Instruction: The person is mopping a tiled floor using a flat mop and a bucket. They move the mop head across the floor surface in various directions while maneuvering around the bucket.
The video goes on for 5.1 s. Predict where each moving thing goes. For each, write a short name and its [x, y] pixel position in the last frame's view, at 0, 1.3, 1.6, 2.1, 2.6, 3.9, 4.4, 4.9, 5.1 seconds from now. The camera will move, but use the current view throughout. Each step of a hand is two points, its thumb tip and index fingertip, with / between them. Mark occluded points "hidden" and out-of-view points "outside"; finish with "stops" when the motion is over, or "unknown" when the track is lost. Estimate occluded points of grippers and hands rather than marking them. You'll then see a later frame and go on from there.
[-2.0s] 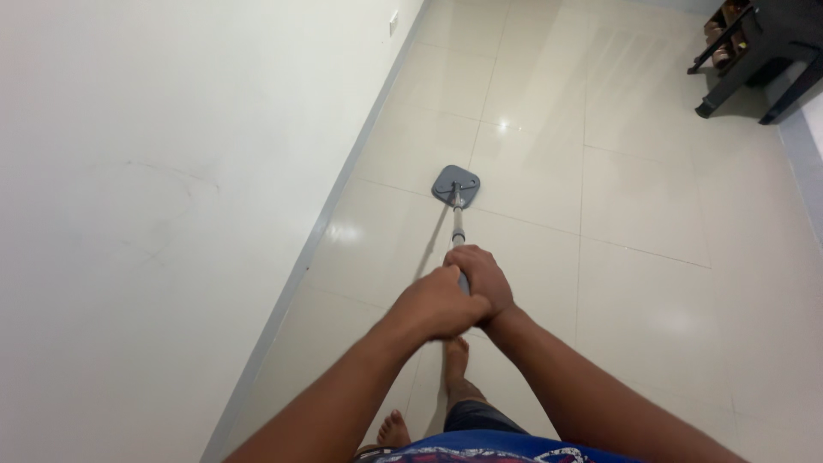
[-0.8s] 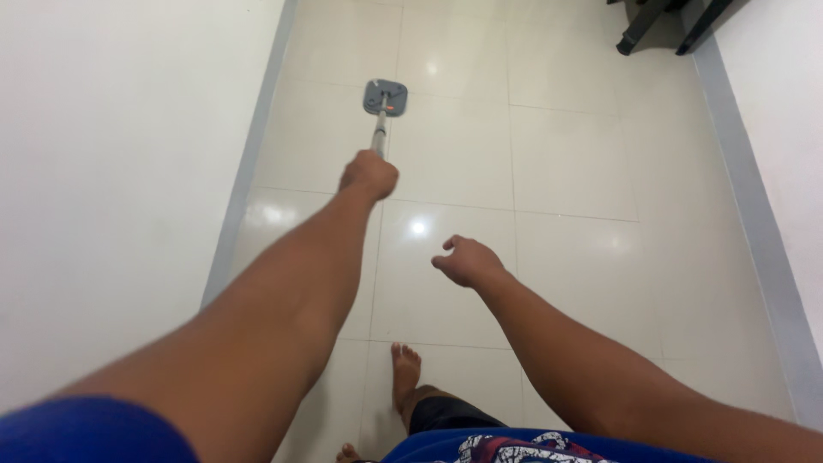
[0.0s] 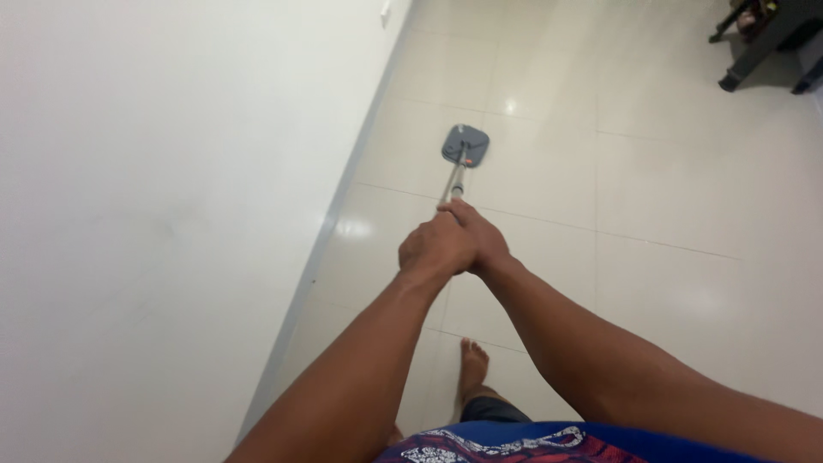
gray flat mop: [462, 163] [441, 162] [440, 145] [433, 155] [429, 182] [424, 141] [426, 152] [441, 163] [445, 166]
left hand: [464, 233]/[450, 228] [482, 224]/[468, 214] [457, 186]/[454, 179] [443, 212]/[438, 206] [465, 222]/[450, 221] [438, 166]/[433, 165] [431, 230]/[424, 216] [452, 238]/[444, 219] [465, 244]/[458, 223]
right hand: [439, 226]/[437, 208] [458, 188]/[445, 194] [440, 195]/[439, 175] [427, 222]/[429, 197] [427, 227]/[434, 212] [431, 192]/[422, 175] [416, 240]/[421, 204] [428, 238]/[438, 214] [436, 220]/[436, 214]

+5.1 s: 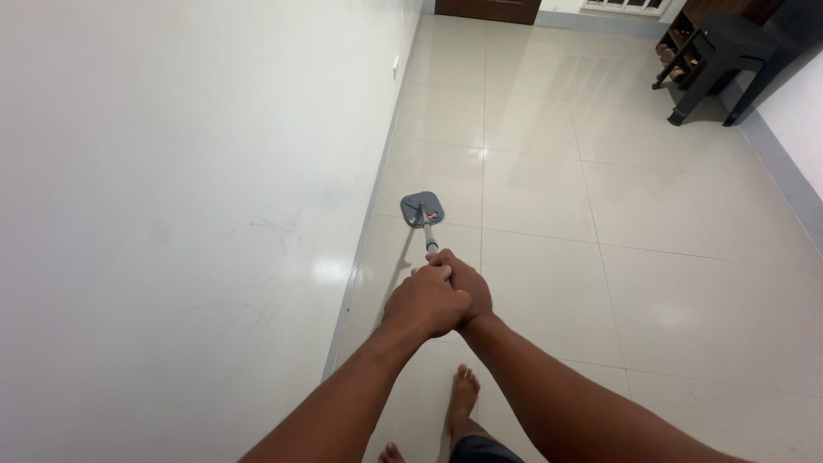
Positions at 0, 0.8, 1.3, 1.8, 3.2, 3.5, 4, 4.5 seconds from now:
gray flat mop: [426, 221] [402, 210] [410, 203] [434, 235] [409, 184] [418, 197] [407, 240] [401, 227]
left hand: [454, 300]/[444, 277] [421, 262]/[413, 246] [432, 253]/[426, 247] [480, 283]/[469, 284] [425, 204]/[422, 209] [446, 228]/[442, 231] [460, 275]/[451, 280] [442, 245]/[439, 252]
right hand: [422, 274]/[421, 267] [402, 266]/[402, 248] [409, 237]/[405, 228] [434, 262]/[428, 266] [431, 268]/[452, 245] [424, 256]/[435, 239] [427, 270]/[424, 265] [407, 269]/[418, 252]

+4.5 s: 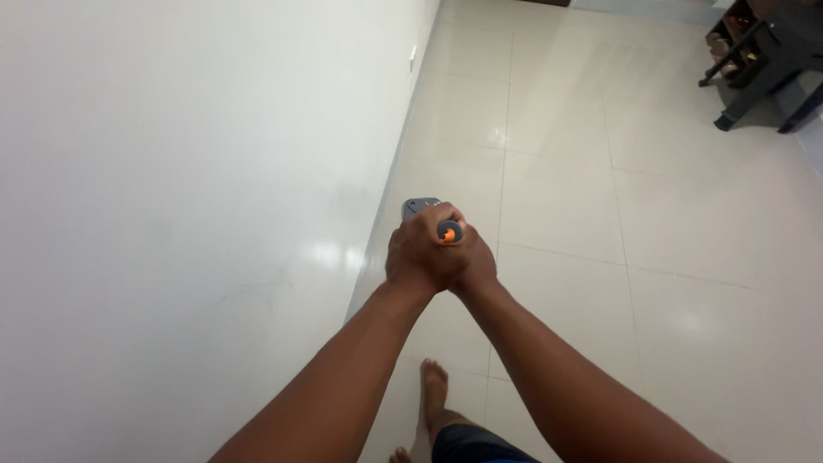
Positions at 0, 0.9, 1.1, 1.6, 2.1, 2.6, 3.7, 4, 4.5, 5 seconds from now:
gray flat mop: [422, 207] [413, 167] [418, 179] [445, 212] [447, 214] [442, 182] [467, 222] [485, 241] [481, 207] [472, 172]
left hand: [463, 227]/[459, 233] [412, 185]/[412, 183] [425, 203]/[424, 203] [458, 263]/[459, 259] [467, 263]/[468, 260] [459, 213]/[457, 209] [496, 294]/[493, 294] [507, 316]/[504, 316] [492, 251]/[494, 252] [487, 212]/[486, 214]
right hand: [425, 251]/[436, 235] [431, 274]/[450, 245] [426, 260]/[448, 222] [429, 257]/[434, 249] [438, 248]/[435, 245] [444, 276]/[467, 242] [465, 265]/[463, 269] [469, 287]/[476, 292] [462, 266]/[468, 252] [488, 285]/[501, 259]

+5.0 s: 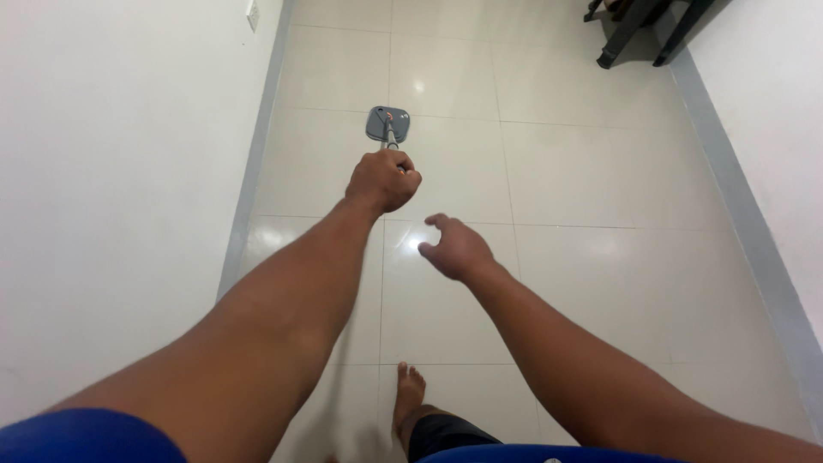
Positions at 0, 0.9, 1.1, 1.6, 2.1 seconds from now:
gray flat mop: [390, 132] [422, 202] [425, 202] [419, 173] [413, 148]
left hand: [411, 174]/[410, 176] [446, 269]/[445, 275] [449, 274]/[446, 274] [410, 204]/[411, 208] [422, 184]/[424, 184]
right hand: [421, 249]/[432, 220] [412, 244]/[421, 249] [408, 248]/[426, 253] [414, 272]/[430, 233] [430, 240]/[443, 206]

